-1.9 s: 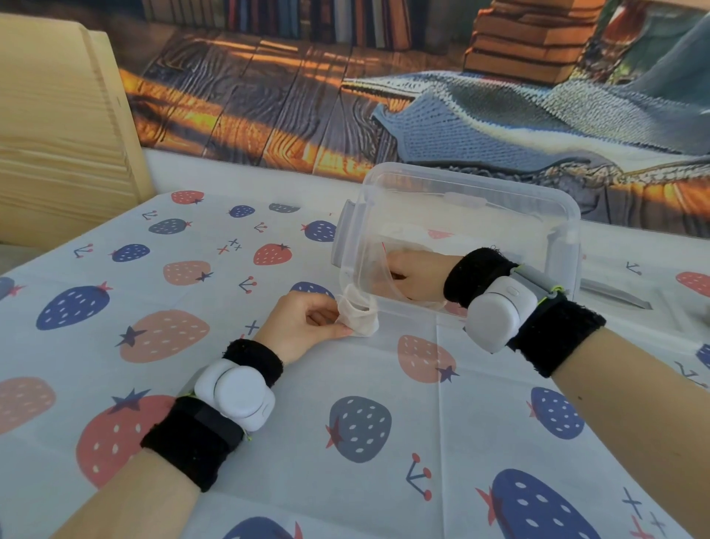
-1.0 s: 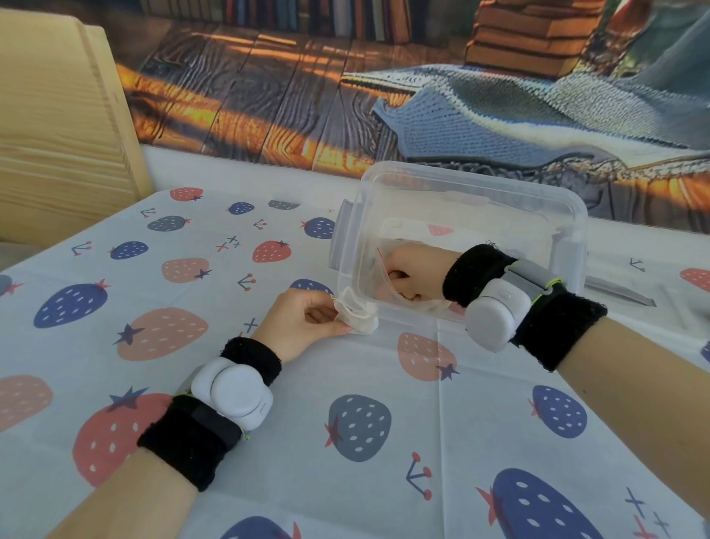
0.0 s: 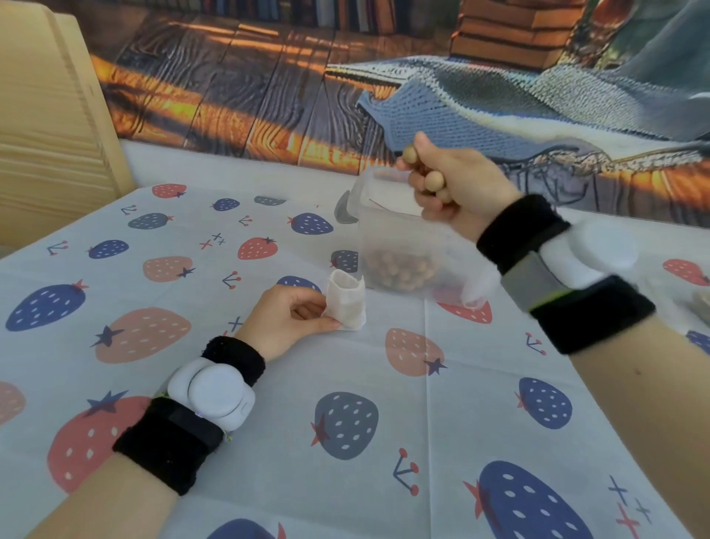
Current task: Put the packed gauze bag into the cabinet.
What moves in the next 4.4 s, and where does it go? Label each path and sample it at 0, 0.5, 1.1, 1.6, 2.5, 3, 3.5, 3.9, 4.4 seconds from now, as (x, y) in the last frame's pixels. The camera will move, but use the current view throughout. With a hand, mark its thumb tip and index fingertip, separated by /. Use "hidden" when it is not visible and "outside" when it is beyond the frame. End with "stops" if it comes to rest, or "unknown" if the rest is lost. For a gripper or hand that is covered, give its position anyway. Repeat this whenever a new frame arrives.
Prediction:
white gauze drawstring bag: (346, 300) (346, 299) (434, 312) (429, 311) (430, 317) (428, 318) (427, 323) (428, 326) (441, 330)
handful of wooden beads: (430, 178) (460, 314) (494, 302) (481, 315) (485, 317) (482, 329) (470, 329) hidden hidden
left hand: (338, 323)/(342, 307) (337, 324)/(339, 307) (423, 328)/(421, 313) (423, 334)/(422, 315) (418, 335)/(420, 317) (418, 336)/(420, 319) (411, 338)/(415, 320) (409, 334)/(414, 316) (432, 356)/(427, 313)
right hand: (413, 134)/(406, 164) (447, 285)/(442, 297) (477, 288)/(471, 285) (456, 303)/(452, 282) (459, 302)/(459, 302) (448, 312)/(444, 289) (441, 321)/(442, 312) (446, 324)/(443, 326) (462, 316)/(454, 314)

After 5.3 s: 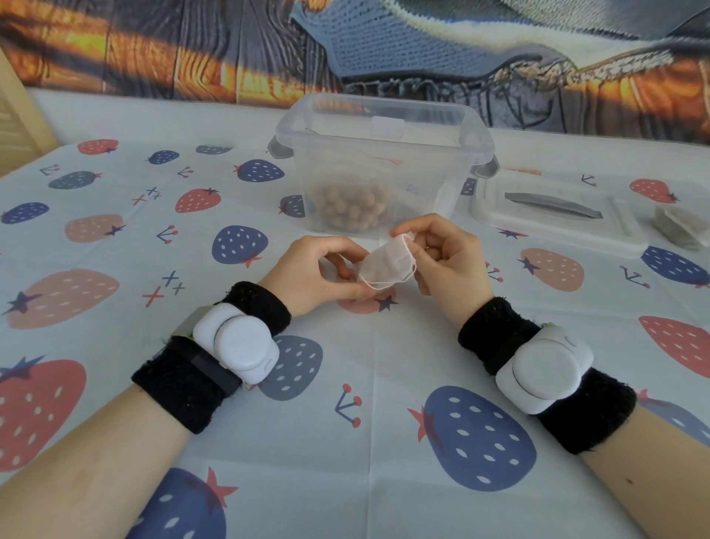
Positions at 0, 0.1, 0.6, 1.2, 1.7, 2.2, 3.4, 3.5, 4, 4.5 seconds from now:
white gauze drawstring bag: (387, 263) (391, 258) (378, 248) (374, 246) (374, 252) (373, 255) (372, 249) (374, 250) (374, 266) (380, 268)
handful of wooden beads: hidden hidden (460, 264) (456, 251) (434, 250) (428, 255) (432, 262) (432, 261) (436, 261) (439, 260)
left hand: (375, 293)/(373, 267) (373, 289)/(373, 266) (357, 271)/(365, 246) (358, 266)/(364, 245) (361, 272)/(368, 252) (359, 267)/(367, 253) (352, 257)/(365, 255) (355, 257)/(368, 256) (367, 275)/(367, 260) (364, 276)/(370, 257)
right hand: (400, 235)/(395, 236) (410, 233)/(408, 235) (451, 254)/(442, 241) (457, 214)/(449, 245) (394, 241)/(393, 223) (395, 240)/(386, 230) (393, 243)/(390, 234) (396, 240)/(389, 237) (398, 239)/(405, 272) (403, 239)/(401, 259)

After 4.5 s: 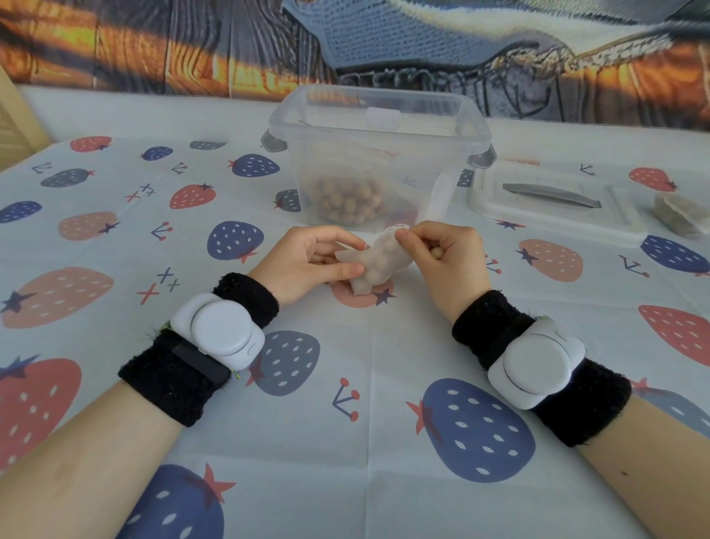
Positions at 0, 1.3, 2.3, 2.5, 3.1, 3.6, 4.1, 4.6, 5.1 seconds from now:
white gauze drawstring bag: (377, 261) (374, 260) (375, 255) (371, 259) (367, 266) (369, 264) (377, 272) (366, 255) (367, 248)
left hand: (361, 270)/(366, 250) (362, 269)/(368, 261) (368, 250)/(366, 235) (365, 252)/(363, 243) (359, 242)/(356, 243) (366, 245)/(351, 247) (372, 258)/(353, 253) (352, 250)/(360, 239) (352, 244)/(349, 244)
right hand: (399, 232)/(397, 251) (392, 235)/(383, 229) (393, 231)/(396, 233) (384, 239)/(383, 231) (382, 239)/(380, 236) (388, 235)/(389, 244) (387, 235)/(387, 235) (379, 240)/(378, 233) (383, 237)/(389, 239)

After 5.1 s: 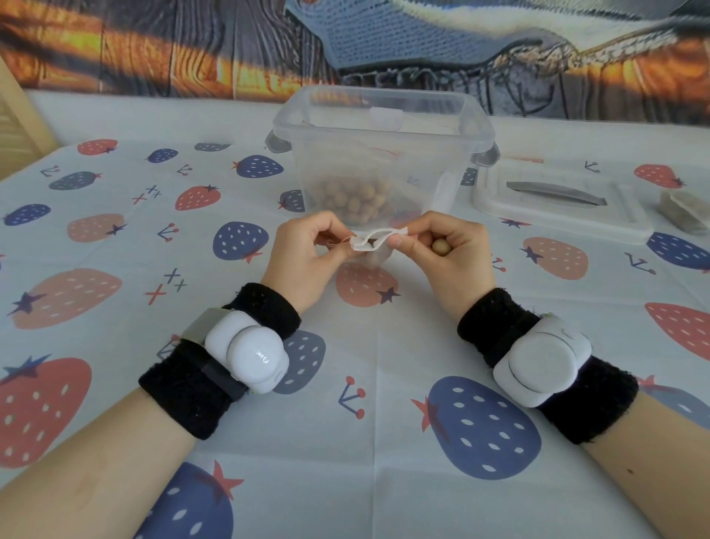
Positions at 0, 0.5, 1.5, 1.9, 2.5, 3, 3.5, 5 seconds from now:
white gauze drawstring bag: (372, 247) (392, 246) (411, 259) (401, 268) (383, 244) (381, 245) (382, 244) (379, 266)
handful of wooden beads: (440, 246) hidden hidden hidden hidden (409, 216) hidden (443, 247)
left hand: (356, 243)/(353, 243) (387, 284)/(376, 235) (381, 283)/(387, 254) (382, 290)/(386, 279) (376, 263)/(383, 245) (377, 267)/(379, 241) (371, 254)/(381, 249) (371, 285)/(377, 252)
right hand: (388, 236)/(393, 238) (414, 224)/(412, 227) (404, 241)/(394, 227) (393, 247)/(390, 239) (454, 196)/(439, 237) (406, 215)/(402, 209) (395, 231)/(391, 230) (431, 243)/(435, 226)

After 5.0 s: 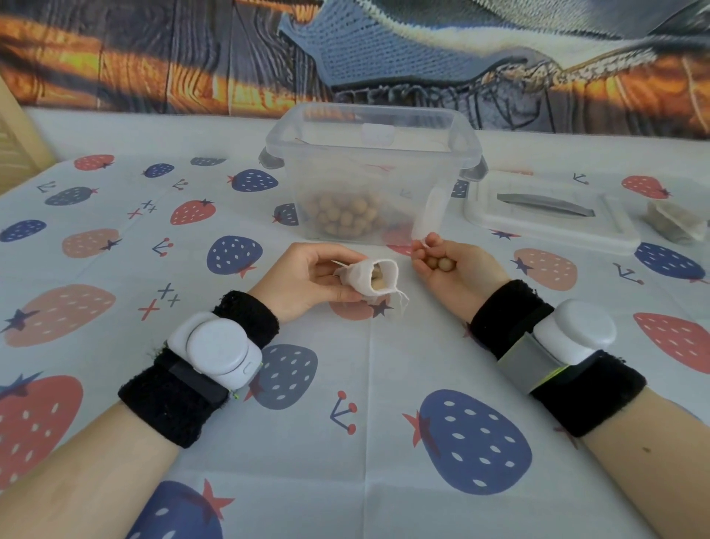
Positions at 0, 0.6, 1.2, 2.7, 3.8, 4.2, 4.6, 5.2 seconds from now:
white gauze drawstring bag: (372, 279) (371, 267) (367, 264) (367, 269) (355, 278) (356, 277) (354, 275) (361, 275)
handful of wooden beads: (435, 260) (427, 250) hidden hidden hidden (382, 249) hidden hidden
left hand: (363, 298)/(369, 265) (364, 293)/(367, 260) (366, 284)/(366, 251) (368, 288)/(365, 260) (350, 308)/(356, 267) (351, 302)/(331, 259) (351, 300)/(330, 259) (355, 301)/(337, 262)
right hand: (423, 255)/(426, 240) (397, 235)/(408, 234) (388, 246)/(379, 228) (387, 258)/(372, 253) (421, 231)/(414, 243) (374, 249)/(385, 239) (368, 263)/(363, 245) (385, 265)/(386, 255)

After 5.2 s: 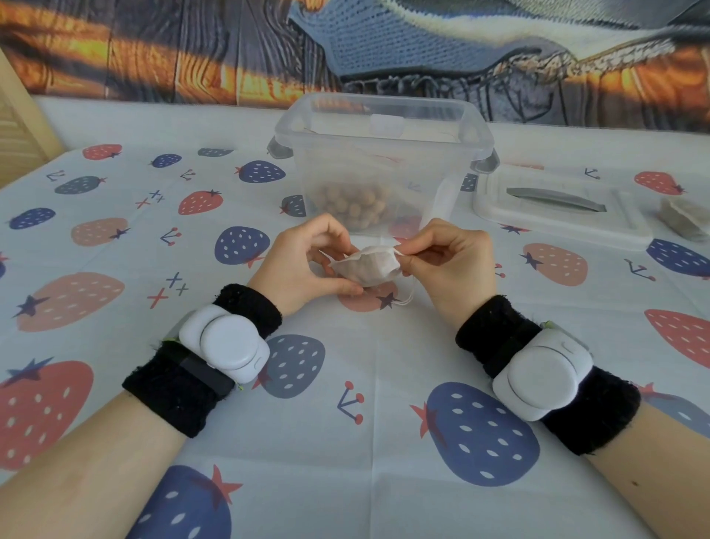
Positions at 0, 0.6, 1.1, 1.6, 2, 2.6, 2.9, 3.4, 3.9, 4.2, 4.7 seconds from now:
white gauze drawstring bag: (368, 267) (367, 276) (365, 274) (310, 206) (275, 167) (254, 167) (254, 167) (255, 169) (256, 169) (259, 171) (262, 169)
clear plastic storage box: (383, 165) (383, 165) (383, 165) (383, 165) (383, 165) (386, 154) (391, 155) stops
handful of wooden beads: hidden hidden hidden hidden hidden hidden hidden hidden hidden (335, 168) (355, 160)
left hand: (362, 293)/(344, 253) (355, 286)/(343, 258) (359, 290)/(341, 260) (316, 239)/(289, 197) (292, 196)/(254, 156) (272, 189)/(234, 153) (273, 188)/(234, 155) (270, 191)/(236, 160) (277, 189)/(238, 161) (277, 191)/(242, 160) (282, 191)/(245, 161)
right hand: (392, 257)/(394, 246) (393, 269)/(378, 261) (394, 263)/(380, 253) (420, 103)/(381, 105) (361, 165)/(351, 180) (346, 179)/(338, 190) (347, 202)/(338, 206) (339, 203)/(331, 209) (338, 186)/(351, 193) (341, 175)/(342, 177) (335, 130)/(339, 147)

